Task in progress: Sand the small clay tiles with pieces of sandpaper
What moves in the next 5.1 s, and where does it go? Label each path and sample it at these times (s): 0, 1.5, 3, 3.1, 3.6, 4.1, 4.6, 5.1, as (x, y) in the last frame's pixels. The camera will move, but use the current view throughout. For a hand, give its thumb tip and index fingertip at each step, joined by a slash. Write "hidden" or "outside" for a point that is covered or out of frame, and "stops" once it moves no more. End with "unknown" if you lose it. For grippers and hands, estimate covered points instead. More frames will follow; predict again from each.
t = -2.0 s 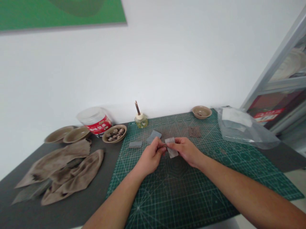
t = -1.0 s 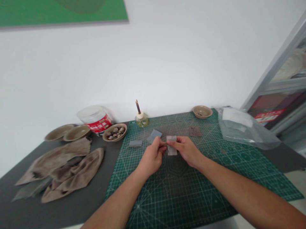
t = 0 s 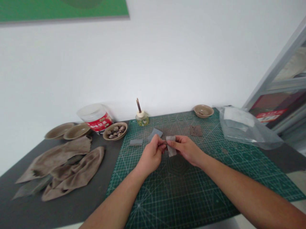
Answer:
folded light gray sandpaper piece: (171, 146) (172, 145) (176, 139) (176, 139) (175, 139) (173, 143) (171, 144) (174, 144)
left hand: (164, 146)/(163, 147) (163, 146)/(163, 147) (165, 143)/(163, 139) (166, 143)/(164, 139) (165, 144)/(165, 140) (166, 143)/(165, 140) (169, 144)/(165, 141) (165, 143)/(163, 143)
right hand: (168, 142)/(166, 145) (169, 141)/(167, 144) (173, 137)/(173, 140) (173, 137)/(173, 140) (171, 140)/(172, 137) (171, 137)/(177, 133) (170, 141)/(170, 142) (170, 145)/(164, 137)

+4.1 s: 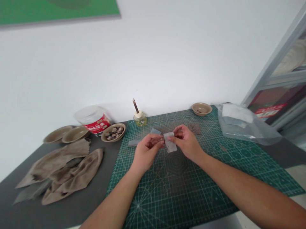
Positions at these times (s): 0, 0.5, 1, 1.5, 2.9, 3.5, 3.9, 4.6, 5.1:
folded light gray sandpaper piece: (170, 142) (169, 144) (171, 143) (164, 146) (166, 144) (172, 138) (165, 146) (168, 142) (174, 137)
left hand: (164, 143)/(163, 139) (166, 144)/(163, 141) (163, 142)/(161, 143) (163, 142)/(161, 145) (162, 143)/(158, 146) (162, 141)/(159, 136) (163, 145)/(161, 145) (163, 142)/(162, 144) (163, 142)/(159, 143)
right hand: (169, 137)/(174, 133) (167, 141)/(168, 141) (168, 144)/(161, 137) (171, 148)/(158, 138) (170, 147)/(159, 136) (173, 140)/(165, 130) (170, 149)/(158, 138) (172, 147)/(161, 135) (175, 140)/(166, 131)

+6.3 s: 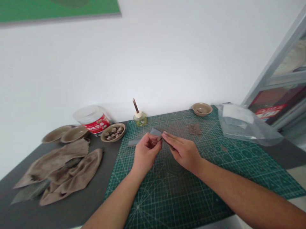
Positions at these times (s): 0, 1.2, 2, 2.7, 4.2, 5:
folded light gray sandpaper piece: (169, 144) (167, 157) (167, 157) (163, 158) stops
small dark brown clay tile: (161, 139) (164, 141) (168, 153) (168, 155) (166, 159) (165, 157)
left hand: (162, 142)/(159, 142) (163, 145)/(165, 141) (166, 159)/(167, 152) (167, 164)/(166, 152) stops
right hand: (172, 147)/(162, 135) (167, 146)/(164, 140) (170, 159)/(169, 156) (168, 162)/(171, 161) (168, 162)/(170, 162) (167, 160)/(168, 159)

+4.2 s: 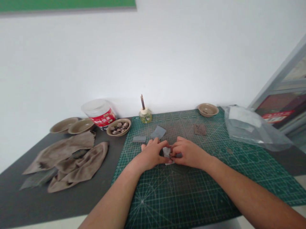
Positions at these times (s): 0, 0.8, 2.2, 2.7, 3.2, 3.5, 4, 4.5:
small dark brown clay tile: (171, 156) (170, 155) (174, 153) (172, 150) (174, 152) (174, 152) (170, 155) (171, 158)

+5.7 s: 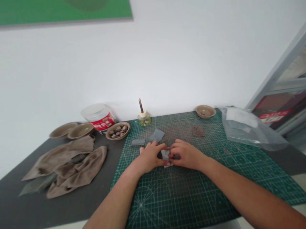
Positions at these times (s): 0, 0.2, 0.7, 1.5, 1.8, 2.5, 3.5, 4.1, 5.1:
folded light gray sandpaper piece: (166, 156) (169, 156) (170, 155) (175, 151) (175, 143) (174, 143) (179, 143) stops
small dark brown clay tile: (170, 160) (165, 151) hidden hidden hidden (161, 140) (168, 144) (167, 143) (171, 144)
left hand: (169, 166)/(168, 151) (169, 159)/(168, 148) (162, 139)/(159, 139) (166, 147)/(167, 151) (163, 143)/(165, 145) (164, 143)/(162, 139) (169, 146)/(167, 144) (168, 146)/(166, 147) (171, 148)/(168, 151)
right hand: (169, 160)/(172, 160) (167, 154)/(168, 151) (170, 169)/(167, 148) (171, 152)/(172, 141) (175, 144)/(176, 143) (175, 147)/(178, 147) (173, 146)/(178, 143) (172, 142)/(172, 141) (172, 142)/(172, 141)

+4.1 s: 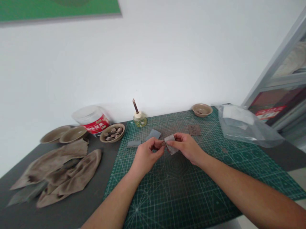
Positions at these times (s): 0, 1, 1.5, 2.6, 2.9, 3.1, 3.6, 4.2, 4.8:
folded light gray sandpaper piece: (172, 144) (173, 145) (173, 144) (177, 140) (173, 142) (173, 143) (173, 143) (172, 145) (172, 145)
left hand: (164, 148)/(162, 148) (167, 149)/(164, 153) (165, 148)/(162, 151) (166, 147)/(164, 146) (166, 147)/(163, 142) (165, 147)/(164, 143) (165, 149)/(167, 148) (163, 149)/(165, 149) (163, 150)/(165, 151)
right hand: (168, 143)/(168, 142) (168, 143)/(168, 142) (170, 141)/(168, 141) (172, 136)/(172, 136) (170, 141)/(171, 141) (169, 142)/(171, 142) (169, 141)/(169, 141) (169, 143)/(169, 142) (168, 144)/(169, 143)

